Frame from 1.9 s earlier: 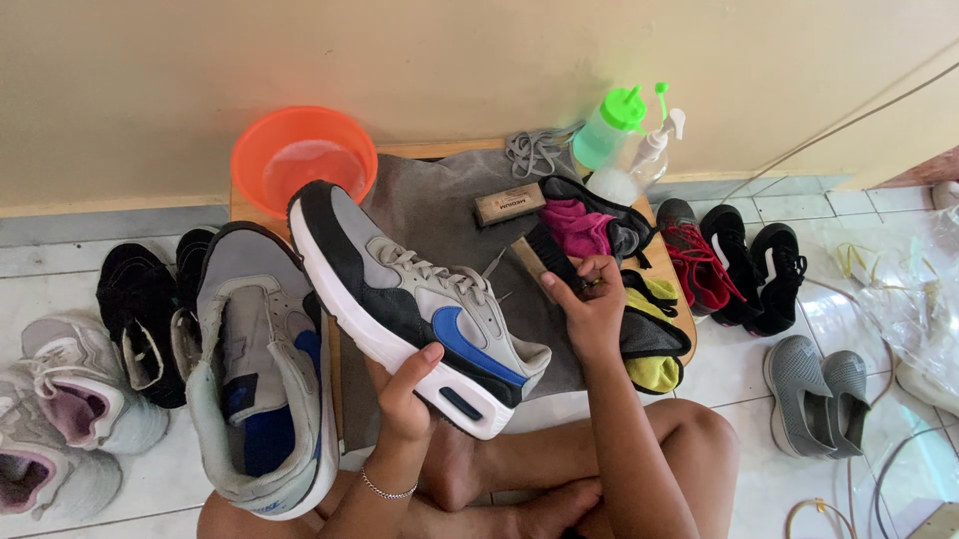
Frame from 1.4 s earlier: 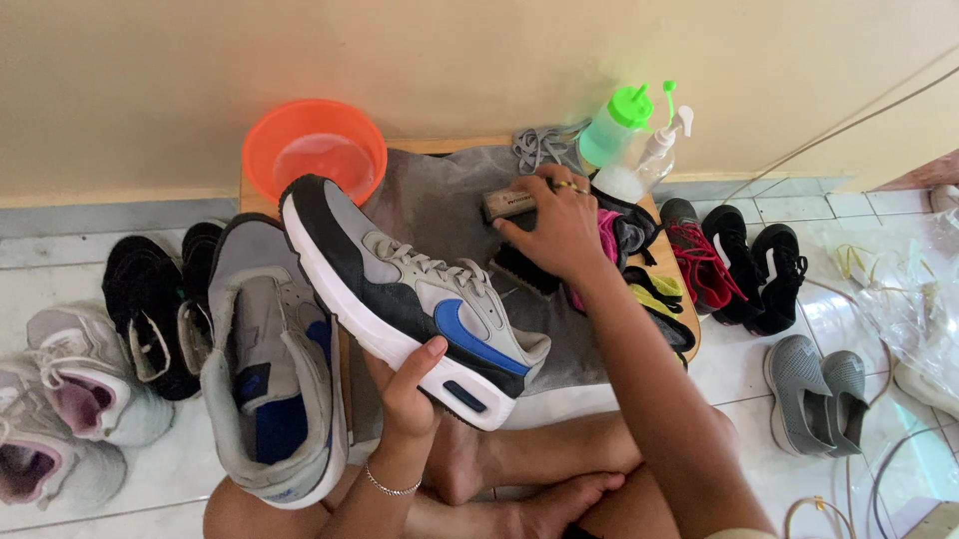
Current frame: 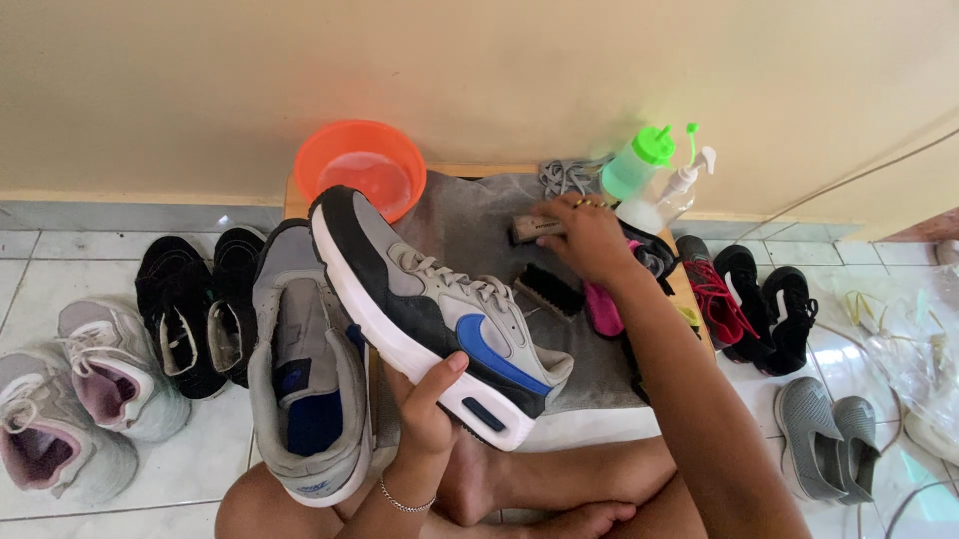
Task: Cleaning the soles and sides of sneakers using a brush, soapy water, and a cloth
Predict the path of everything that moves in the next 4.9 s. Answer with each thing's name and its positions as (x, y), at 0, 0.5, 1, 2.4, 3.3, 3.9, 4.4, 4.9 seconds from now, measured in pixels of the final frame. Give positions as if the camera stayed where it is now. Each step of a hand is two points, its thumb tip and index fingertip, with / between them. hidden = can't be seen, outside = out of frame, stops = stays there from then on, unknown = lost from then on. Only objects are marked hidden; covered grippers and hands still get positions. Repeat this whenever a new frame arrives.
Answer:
grey Nike sneaker with laces and blue swoosh: (432, 319) (438, 318) (437, 317) (497, 318) (491, 316) (519, 325) (520, 327) (528, 333)
light wooden brush with printed label: (535, 228) (581, 216) (564, 231) (543, 284) (563, 282) (569, 266) (629, 247) (633, 233)
left hand: (456, 361)/(417, 320) (465, 359)/(425, 319) (461, 358)/(418, 312) (501, 335)/(463, 274) (468, 325)/(448, 288) (464, 328)/(494, 324) (462, 308)/(501, 304) (476, 313)/(511, 317)
right hand: (540, 241)/(534, 211) (607, 197)/(573, 204) (566, 227)/(560, 224) (556, 309)/(533, 252) (564, 303)/(557, 257) (561, 285)/(574, 225) (625, 241)/(660, 219) (649, 234)/(660, 186)

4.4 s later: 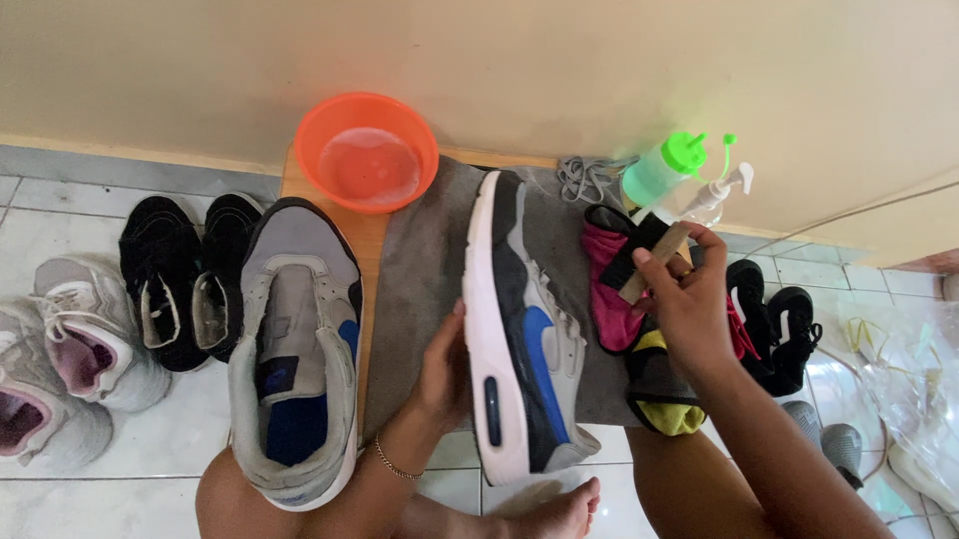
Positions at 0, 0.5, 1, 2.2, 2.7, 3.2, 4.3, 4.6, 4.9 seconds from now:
grey Nike sneaker with laces and blue swoosh: (520, 329) (529, 340) (526, 333) (522, 367) (524, 367) (521, 361) (526, 340) (517, 342) (531, 369)
light wooden brush with printed label: (644, 259) (652, 247) (638, 177) (357, 160) (358, 144) (346, 135) (341, 47) (405, 78) (565, 148)
left hand: (461, 305)/(502, 303) (476, 314)/(512, 320) (476, 311)/(498, 301) (482, 310)/(506, 299) (479, 310)/(506, 301) (479, 308)/(509, 306) (475, 310)/(512, 305) (466, 311)/(507, 311) (492, 335)/(519, 307)
right hand: (641, 253)/(681, 233) (670, 250)/(686, 199) (634, 215)/(682, 132) (324, 156)/(385, 112) (345, 160)/(389, 97) (314, 122)/(382, 119) (357, 25)/(388, 36) (376, 122)/(430, 50) (547, 191)/(602, 102)

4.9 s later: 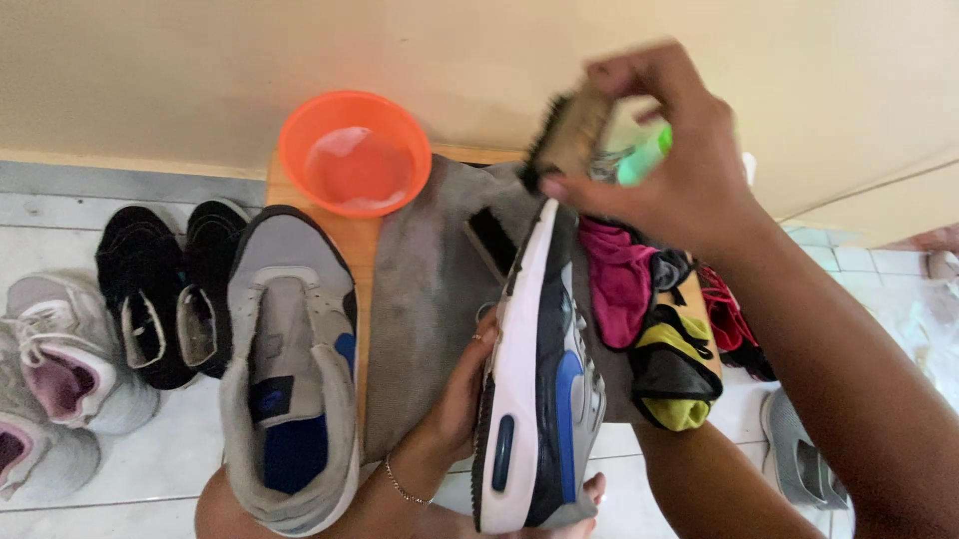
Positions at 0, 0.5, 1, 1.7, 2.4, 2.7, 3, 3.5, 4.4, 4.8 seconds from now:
grey Nike sneaker with laces and blue swoosh: (536, 367) (571, 381) (560, 384) (553, 387) stops
light wooden brush with printed label: (568, 139) (673, 243) (652, 253) (641, 289) (643, 268) (636, 314) (628, 322) (643, 294) (636, 310) (630, 338)
left hand: (495, 334)/(520, 304) (538, 351)/(539, 304) (534, 345)/(540, 304) (527, 344)/(530, 301) (531, 347)/(534, 309) (530, 347)/(531, 309) (533, 348)/(532, 307) (538, 350)/(532, 307) (532, 346)/(528, 305) (534, 345)/(526, 302)
right hand: (550, 186)/(607, 89) (657, 268)/(711, 210) (635, 290)/(680, 230) (631, 342)/(650, 261) (620, 298)/(665, 236) (627, 351)/(649, 265) (619, 380)/(629, 287) (643, 346)/(653, 254) (640, 357)/(656, 252) (641, 414)/(625, 289)

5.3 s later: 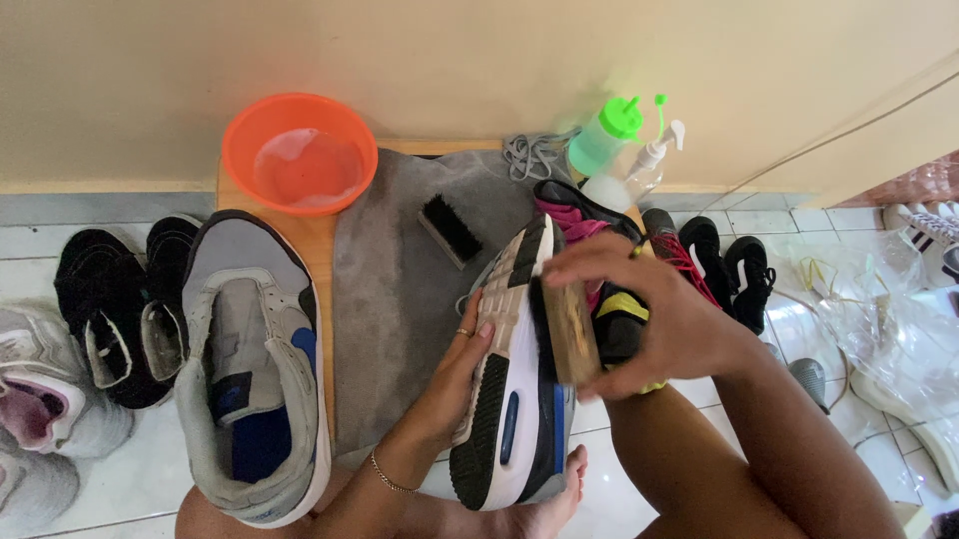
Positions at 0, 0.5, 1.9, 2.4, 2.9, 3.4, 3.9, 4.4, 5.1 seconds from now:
grey Nike sneaker with laces and blue swoosh: (515, 368) (511, 362) (506, 363) (513, 367) (520, 371) (521, 373) (520, 376) (515, 373) (495, 357)
light wooden brush with printed label: (566, 328) (562, 268) (544, 323) (575, 235) (581, 257) (597, 242) (585, 325) (569, 290) (519, 328)
left hand: (486, 326)/(482, 290) (479, 323)/(475, 285) (472, 326)/(467, 286) (479, 328)/(477, 284) (490, 336)/(483, 290) (492, 336)/(482, 290) (491, 337)/(480, 293) (487, 331)/(480, 289) (461, 314)/(459, 280)
right hand: (584, 401)/(552, 282) (550, 323)/(577, 221) (539, 372)/(531, 299) (555, 267)/(583, 197) (564, 294)/(585, 212) (572, 283)/(605, 204) (597, 384)/(572, 286) (565, 341)/(565, 256) (522, 396)/(514, 285)

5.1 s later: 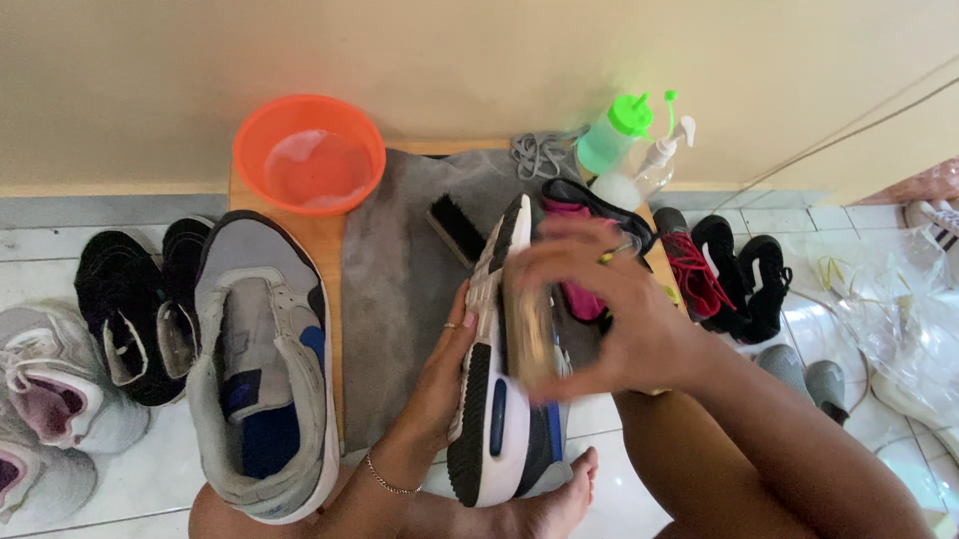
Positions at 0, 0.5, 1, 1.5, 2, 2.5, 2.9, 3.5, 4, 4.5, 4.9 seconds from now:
grey Nike sneaker with laces and blue swoosh: (503, 359) (479, 340) (498, 347) (504, 356) (494, 341) (491, 346) (502, 349) (503, 354) (498, 356) (502, 306) (507, 361)
light wooden brush with printed label: (527, 329) (475, 346) (496, 223) (517, 313) (502, 404) (496, 346) (542, 163) (529, 177) (508, 330) (480, 440) (508, 236)
left hand: (470, 316)/(468, 282) (438, 306)/(442, 271) (453, 310)/(454, 274) (473, 319)/(467, 277) (461, 317)/(461, 270) (455, 316)/(458, 270) (458, 322)/(462, 268) (458, 323)/(460, 271) (463, 320)/(468, 275) stops
right hand: (530, 398)/(522, 287) (501, 424)/(461, 293) (493, 268)/(513, 180) (528, 378)/(494, 272) (520, 471)/(464, 358) (504, 414)/(465, 301) (535, 189)/(533, 153) (514, 208)/(529, 142) (512, 389)/(465, 290) (480, 492)/(450, 389) (502, 284)/(506, 204)

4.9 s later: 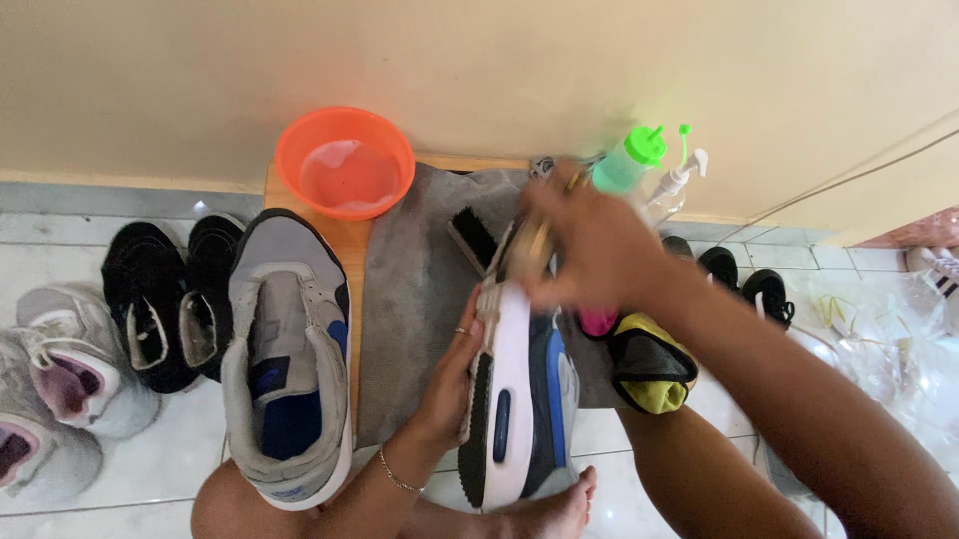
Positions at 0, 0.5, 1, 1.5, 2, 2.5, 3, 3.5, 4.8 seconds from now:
grey Nike sneaker with laces and blue swoosh: (518, 367) (520, 357) (510, 369) (493, 321) (463, 302) (506, 315) (550, 376) (553, 380) (525, 352)
light wooden brush with printed label: (532, 243) (556, 213) (529, 275) (491, 490) (562, 279) (548, 271) (533, 263) (533, 263) hidden
pink cloth with black trim: (596, 319) (596, 319) (596, 319) (596, 319) (596, 319) (583, 265) (636, 242) (631, 265) (594, 306)
left hand: (478, 325)/(481, 287) (475, 324)/(489, 284) (474, 322)/(483, 277) (440, 296)/(456, 260) (403, 274)/(395, 242) (457, 291)/(446, 252) (514, 336)/(531, 297) (525, 346)/(522, 295) (487, 325)/(478, 279)
right hand: (520, 289)/(528, 215) (540, 249)/(554, 180) (528, 335)/(520, 236) (506, 497)/(486, 507) (562, 315)/(545, 253) (592, 287)/(594, 241) (664, 211)/(651, 206) (626, 257)/(615, 222) (558, 327)/(553, 290)

